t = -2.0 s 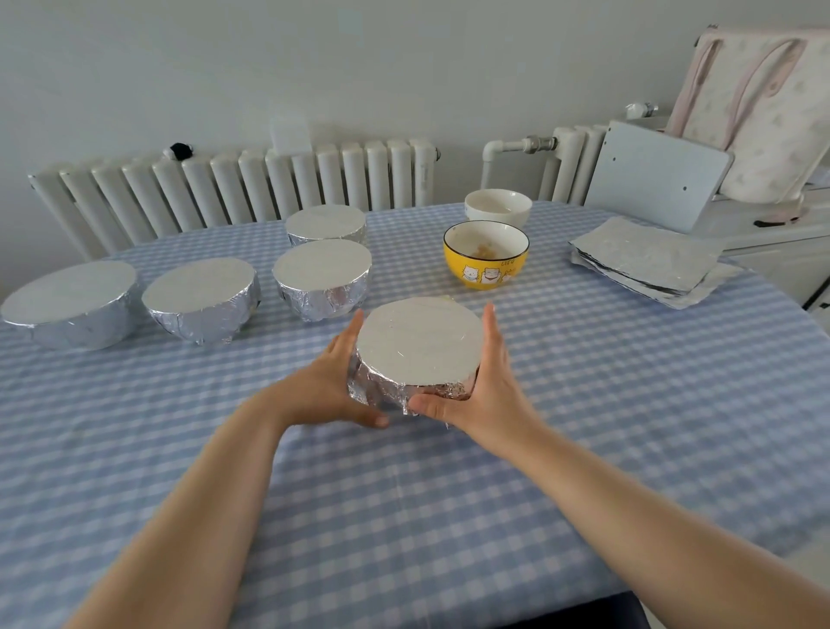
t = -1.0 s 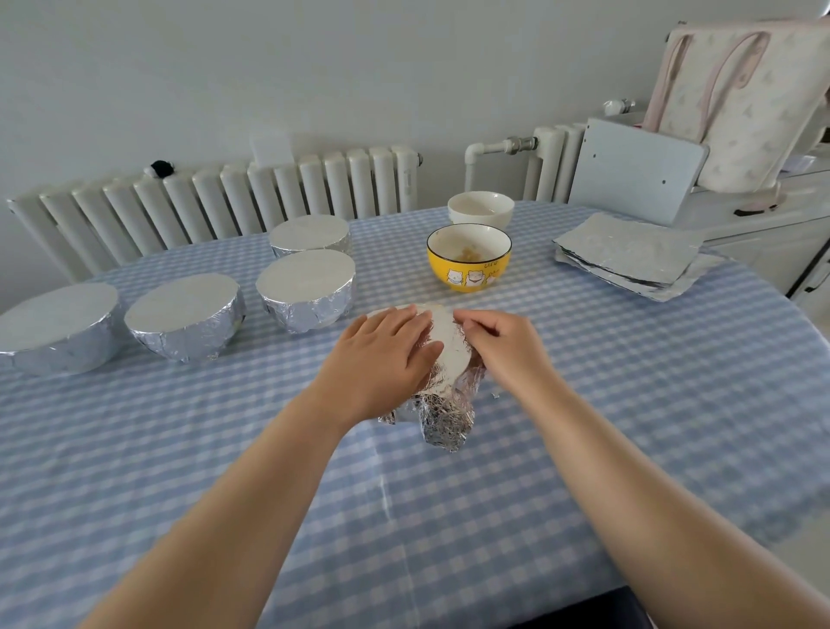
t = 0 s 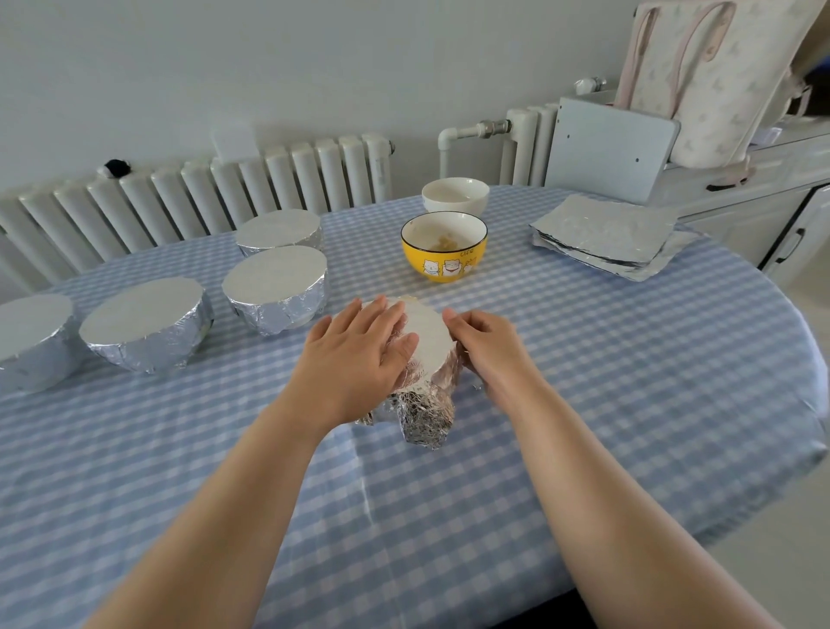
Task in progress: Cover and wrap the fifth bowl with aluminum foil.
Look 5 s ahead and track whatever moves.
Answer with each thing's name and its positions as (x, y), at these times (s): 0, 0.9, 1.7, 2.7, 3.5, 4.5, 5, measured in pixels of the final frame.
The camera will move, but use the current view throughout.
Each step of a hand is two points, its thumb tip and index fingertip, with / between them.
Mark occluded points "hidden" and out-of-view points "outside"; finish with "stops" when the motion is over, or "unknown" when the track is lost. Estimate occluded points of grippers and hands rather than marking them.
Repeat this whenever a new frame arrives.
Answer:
foil-covered bowl: (407, 353) (411, 356) (400, 350) (401, 350) (399, 346) (388, 346) (386, 346)
left hand: (409, 333)/(401, 297) (411, 335)/(405, 299) (397, 328)/(390, 300) (399, 324)/(391, 299) (397, 319)/(383, 300) (437, 360)/(363, 288) (389, 394)/(358, 294)
right hand: (441, 309)/(443, 337) (437, 337)/(432, 332) (447, 298)/(449, 354) (438, 326)/(438, 329) (440, 310)/(435, 332) (439, 321)/(432, 329) (435, 321)/(435, 324)

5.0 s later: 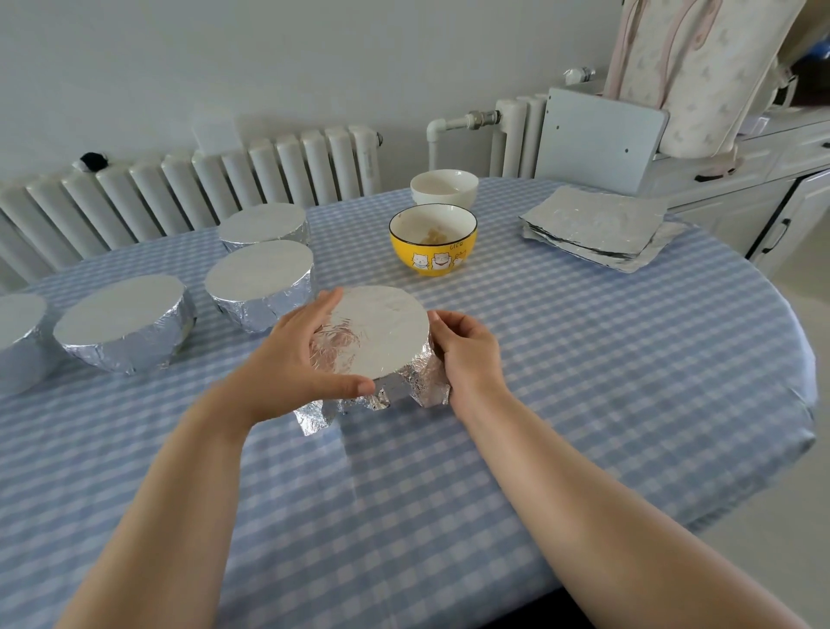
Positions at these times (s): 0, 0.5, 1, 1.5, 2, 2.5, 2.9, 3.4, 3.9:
left hand: (375, 392)/(343, 290) (377, 385)/(333, 287) (396, 379)/(329, 287) (386, 380)/(336, 293) (394, 372)/(344, 299) (399, 362)/(334, 299) (400, 362)/(334, 298) (401, 363)/(331, 297) (398, 356)/(328, 299)
right hand: (424, 316)/(424, 319) (427, 308)/(422, 322) (428, 322)/(423, 315) (423, 328)/(422, 317) (440, 315)/(436, 301) (430, 303)/(429, 331) (431, 306)/(425, 320) (430, 310)/(430, 304) (444, 304)/(428, 311)

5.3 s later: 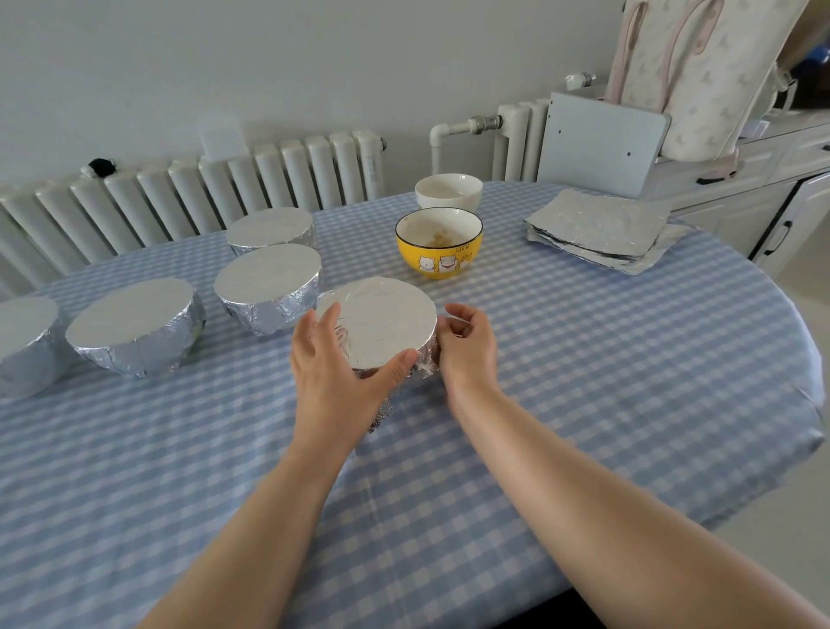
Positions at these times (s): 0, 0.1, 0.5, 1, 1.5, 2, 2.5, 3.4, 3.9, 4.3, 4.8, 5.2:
left hand: (415, 353)/(335, 305) (413, 352)/(335, 304) (414, 355)/(337, 304) (413, 355)/(334, 305) (412, 353)/(335, 303) (342, 321)/(305, 299) (370, 339)/(315, 305) (370, 348)/(316, 293) (373, 345)/(319, 296) (377, 337)/(319, 296) (375, 343)/(314, 296) (376, 339)/(311, 297)
right hand: (442, 318)/(447, 305) (440, 319)/(445, 306) (439, 325)/(436, 317) (439, 330)/(430, 327) (435, 344)/(422, 331) (432, 305)/(430, 343) (435, 302)/(417, 340) (435, 310)/(428, 328) (427, 312)/(426, 316) (427, 316)/(424, 308) (443, 298)/(430, 337) (421, 307)/(413, 328)

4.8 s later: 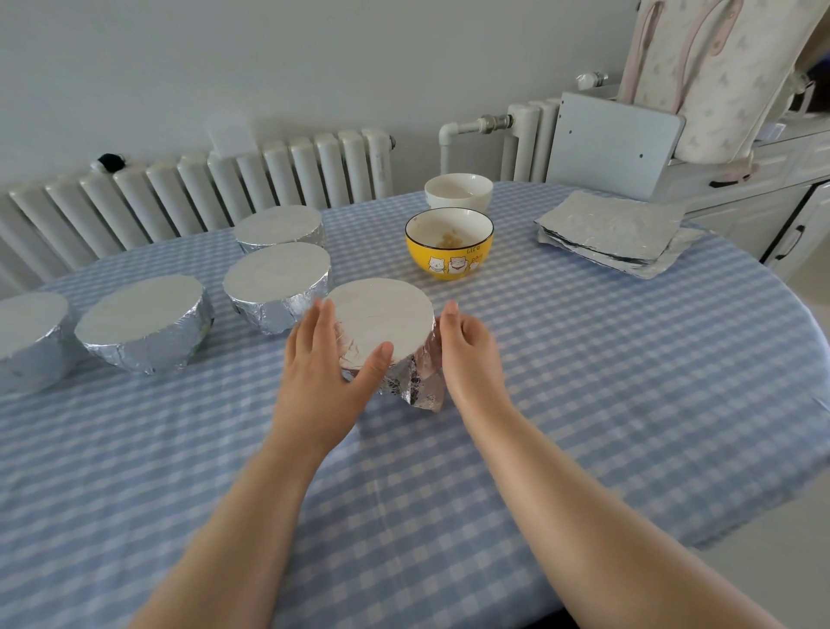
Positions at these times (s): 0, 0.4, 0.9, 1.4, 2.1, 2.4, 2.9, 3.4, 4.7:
left hand: (386, 345)/(324, 296) (387, 341)/(321, 296) (381, 336)/(318, 297) (395, 342)/(329, 297) (402, 346)/(326, 296) (400, 344)/(323, 296) (341, 327)/(315, 303) (334, 332)/(326, 298) (332, 340)/(321, 297)
right hand: (454, 300)/(439, 339) (431, 308)/(423, 330) (427, 301)/(422, 319) (431, 311)/(428, 313) (449, 293)/(426, 330) (441, 295)/(420, 329) (427, 305)/(420, 333) (422, 304)/(412, 320) (431, 314)/(423, 315)

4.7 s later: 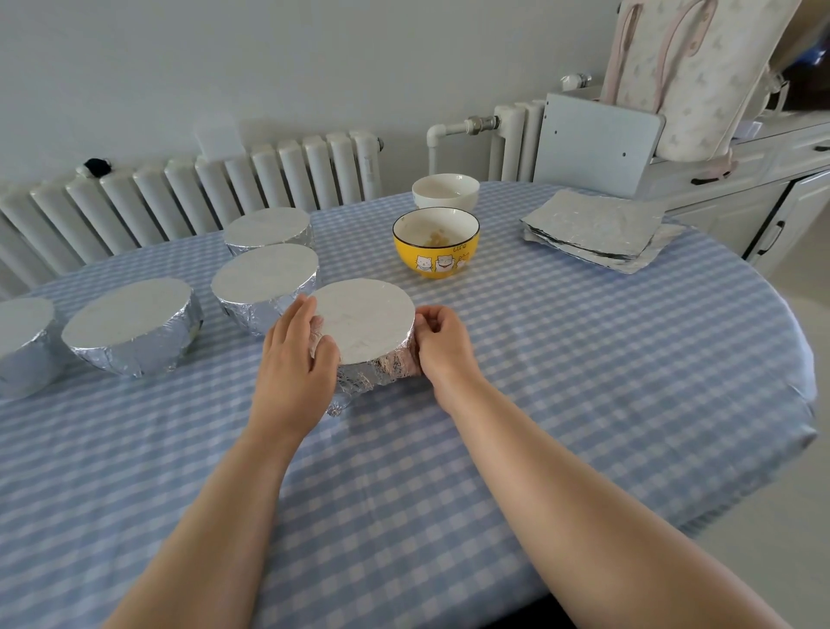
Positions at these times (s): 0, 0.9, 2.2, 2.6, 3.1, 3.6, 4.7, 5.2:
foil-covered bowl: (362, 336) (355, 335) (349, 336) (339, 333) (334, 332) (341, 334) stops
left hand: (321, 339)/(310, 297) (341, 335)/(298, 298) (365, 352)/(297, 299) (345, 340)/(308, 300) (343, 336)/(308, 302) (353, 347)/(314, 304) (357, 343)/(301, 298) (360, 345)/(312, 311)
right hand: (419, 312)/(411, 313) (422, 302)/(413, 341) (408, 299)/(399, 315) (388, 307)/(383, 310) (386, 313)/(378, 300) (396, 305)/(384, 317) (394, 300)/(389, 312) (404, 300)/(407, 308)

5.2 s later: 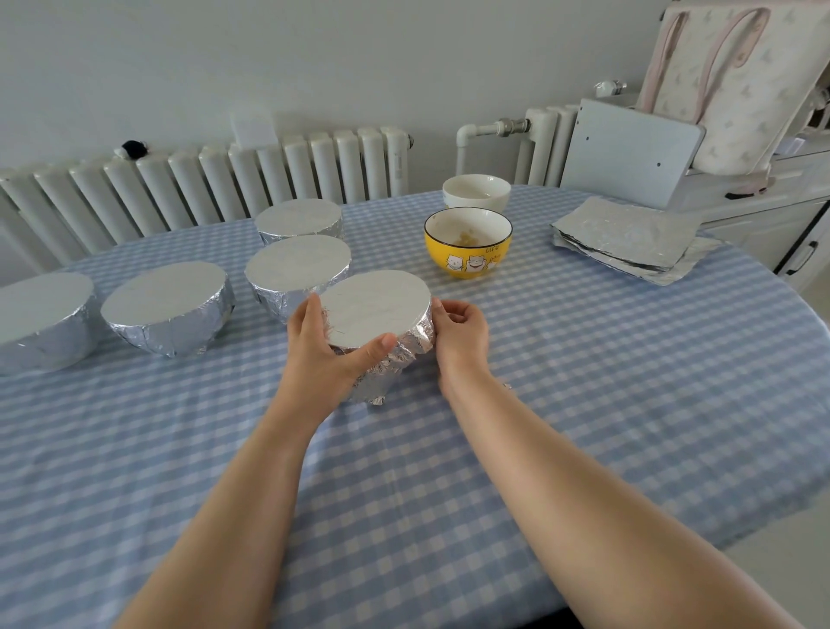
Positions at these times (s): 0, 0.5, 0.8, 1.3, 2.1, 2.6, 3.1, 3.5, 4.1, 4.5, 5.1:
left hand: (396, 339)/(345, 303) (397, 343)/(332, 291) (397, 336)/(334, 291) (414, 347)/(345, 301) (372, 322)/(323, 291) (365, 329)/(328, 287) (394, 339)/(338, 294) (380, 342)/(323, 286) (379, 341)/(331, 295) (397, 339)/(322, 286) (407, 333)/(330, 301)
right hand: (434, 298)/(437, 306) (437, 300)/(425, 320) (439, 286)/(438, 341) (433, 302)/(414, 328) (431, 299)/(423, 318) (439, 282)/(430, 303) (423, 295)/(417, 300) (425, 296)/(420, 313) (425, 302)/(426, 310) (426, 315)/(428, 301) (439, 295)/(419, 312)

